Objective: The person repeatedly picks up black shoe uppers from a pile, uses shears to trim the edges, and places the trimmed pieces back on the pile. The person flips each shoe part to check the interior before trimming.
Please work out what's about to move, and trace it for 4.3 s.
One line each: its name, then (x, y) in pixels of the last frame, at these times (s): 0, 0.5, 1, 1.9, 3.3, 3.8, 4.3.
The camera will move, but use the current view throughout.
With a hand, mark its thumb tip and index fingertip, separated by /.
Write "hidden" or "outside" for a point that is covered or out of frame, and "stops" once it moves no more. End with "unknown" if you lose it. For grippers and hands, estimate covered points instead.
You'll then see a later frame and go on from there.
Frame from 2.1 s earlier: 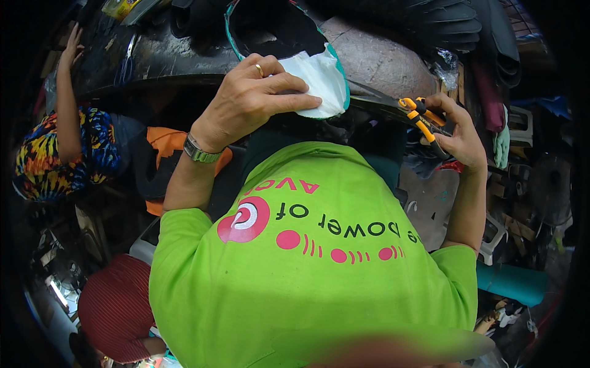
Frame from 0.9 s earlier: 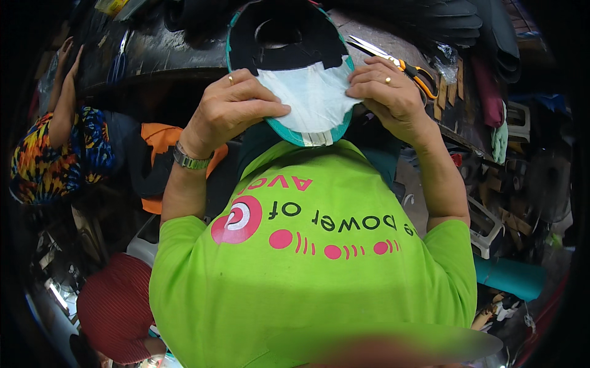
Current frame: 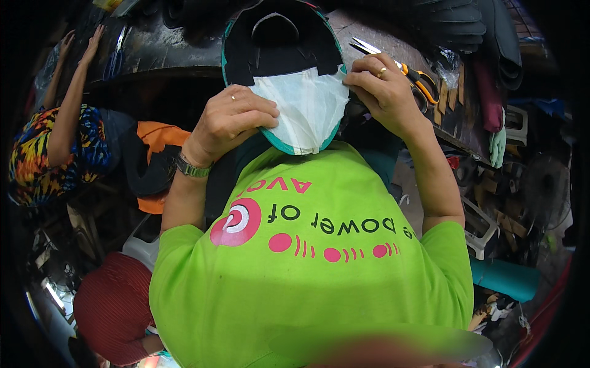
black shoe upper with teal lining: (286, 75) (283, 78) (362, 28) outside outside stops
left hand: (272, 125)/(270, 122) (268, 125)/(269, 121) (289, 88)/(296, 72) outside (218, 12)/outside (200, 9)/(186, 2) (183, 18)/(174, 11)
right hand: (354, 88)/(349, 79) (349, 79)/(338, 70) (350, 153)/(331, 87) outside (420, 89)/(426, 79) (415, 101)/(423, 93) (419, 100)/(423, 92)

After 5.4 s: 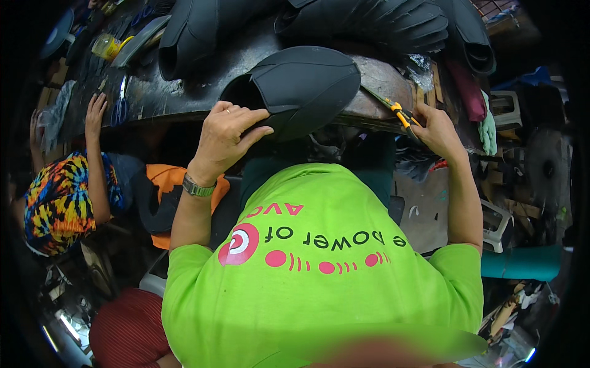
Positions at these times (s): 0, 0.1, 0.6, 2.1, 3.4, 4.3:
orange and black handled shears: (395, 108) (406, 112) (376, 125) (377, 123) (372, 98) (376, 61)
black shoe upper with teal lining: (293, 92) (296, 92) (295, 99) (289, 110) (286, 116) (244, 92)
left hand: (269, 131)/(265, 115) (270, 129)/(265, 113) (259, 138)/(253, 125) (251, 143)/(245, 129) (230, 125)/(251, 127) (205, 126)/(192, 101)
right hand: (413, 127)/(419, 119) (418, 134)/(426, 128) (390, 135)/(380, 153) (378, 150)/(395, 142) (385, 125)/(396, 113) (383, 86)/(387, 79)

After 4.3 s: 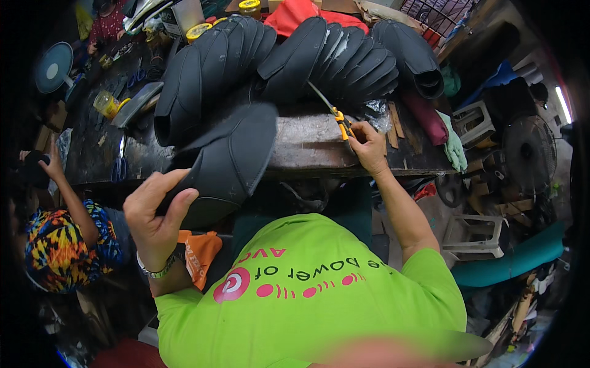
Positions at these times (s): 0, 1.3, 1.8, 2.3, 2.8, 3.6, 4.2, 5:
orange and black handled shears: (337, 115) (363, 71) (373, 98) (362, 106) (357, 104) (314, 139) (322, 137) (323, 141)
black shoe upper with teal lining: (226, 161) (296, 25) (332, 25) (321, 44) (321, 44) (321, 44) hidden hidden
black shoe upper with teal lining: (177, 99) (177, 99) (177, 99) (177, 99) (174, 100) (239, 145) (251, 156) (252, 160)
left hand: (200, 186)/(190, 167) (261, 39)/(261, 36) (290, 35)/(291, 26) (249, 60)/(245, 42) (180, 130)/(168, 128) (228, 201)/(221, 195) (235, 208)/(229, 202) (240, 210)/(234, 204)
right hand: (347, 137)/(350, 130) (369, 77)/(360, 83) (365, 108)/(364, 113) (353, 123)/(356, 121) (347, 124)/(353, 122) (310, 165)/(318, 158) (333, 163)/(343, 151) (336, 163)/(346, 151)

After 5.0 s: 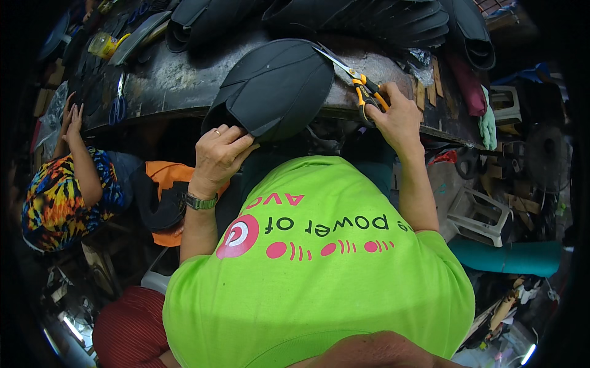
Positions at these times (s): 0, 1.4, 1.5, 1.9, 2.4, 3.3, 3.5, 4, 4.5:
orange and black handled shears: (358, 79) (366, 77) (361, 80) (351, 76) (355, 75) (300, 87) (321, 86) (310, 90) (314, 94)
black shoe upper with teal lining: (273, 90) (261, 100) (262, 98) (261, 98) (263, 95) (221, 101) (209, 98) (219, 97) (181, 101)
left hand: (254, 147)/(248, 140) (216, 125)/(232, 115) (217, 127)/(231, 115) (217, 124)/(233, 114) (215, 119)/(235, 106) (172, 135)/(184, 104) (168, 130)/(174, 99) (191, 133)/(187, 97) (174, 156)/(150, 117)
right hand: (369, 106)/(382, 96) (375, 104)/(385, 94) (377, 108)/(387, 96) (365, 102)/(378, 88) (366, 98)/(375, 86) (293, 140)/(289, 114) (309, 138)/(300, 114) (300, 141)/(293, 116) (314, 135)/(317, 118)

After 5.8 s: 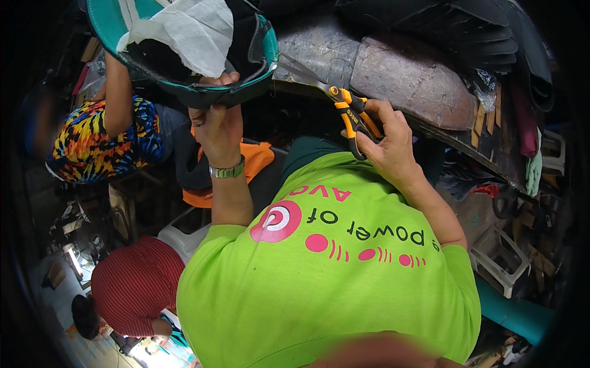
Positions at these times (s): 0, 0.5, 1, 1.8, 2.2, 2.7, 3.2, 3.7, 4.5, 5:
orange and black handled shears: (337, 95) (355, 90) (350, 96) (434, 74) (414, 90) (400, 95) (403, 96) (403, 101) (402, 68) (402, 68)
black shoe upper with teal lining: (184, 46) (236, 50) (269, 68) (329, 87) (325, 71) (315, 74) (315, 80) (311, 79) hidden (487, 0)
left hand: (219, 112)/(202, 90) (200, 99)/(215, 71) (233, 90)/(251, 69) (283, 129)/(286, 113) (294, 121)/(277, 121) (277, 127)/(264, 130) (271, 125)/(263, 125) (262, 121)/(262, 115) unknown
right hand: (355, 135)/(364, 108) (361, 132)/(370, 109) (362, 129)/(367, 114) (439, 92)/(421, 97) (428, 111)/(408, 111) (426, 119)/(395, 115) (425, 118)/(398, 105) (411, 122)/(410, 118) (413, 97)/(418, 87) (412, 97)/(417, 88)

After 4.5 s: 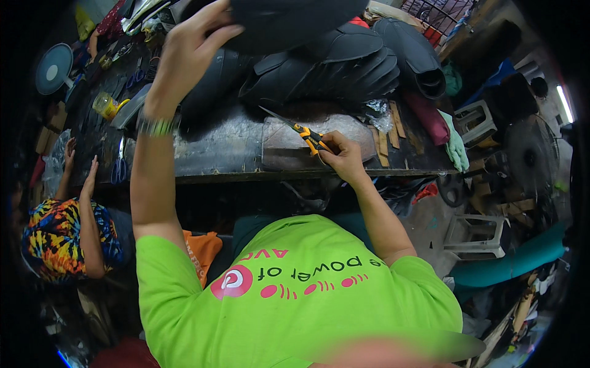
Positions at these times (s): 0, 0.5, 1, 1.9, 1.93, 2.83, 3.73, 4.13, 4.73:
orange and black handled shears: (302, 132) (303, 132) (302, 132) (317, 125) (318, 124) (314, 127) (309, 141) (286, 162) (281, 161)
black shoe upper with teal lining: (290, 20) (343, 43) (333, 53) stops
black shoe upper with teal lining: (187, 101) (187, 101) (187, 101) (187, 101) (187, 101) (184, 94) (176, 132) (214, 130) (209, 142)
left hand: (231, 34)/(229, 8) (297, 36)/(302, 10) (282, 39)/(288, 25) (254, 73)/(255, 61) (251, 85)/(252, 75) (194, 123)/(183, 120) (130, 131)/(139, 122) (153, 133)/(178, 126) (159, 141)/(179, 130)
right hand: (318, 152)/(321, 142) (317, 152)/(320, 143) (317, 152)/(320, 141) (326, 147)/(327, 137) (327, 147)/(328, 137) (326, 147)/(326, 138) (314, 168)/(314, 154) (304, 189)/(306, 158) (307, 184)/(304, 160)

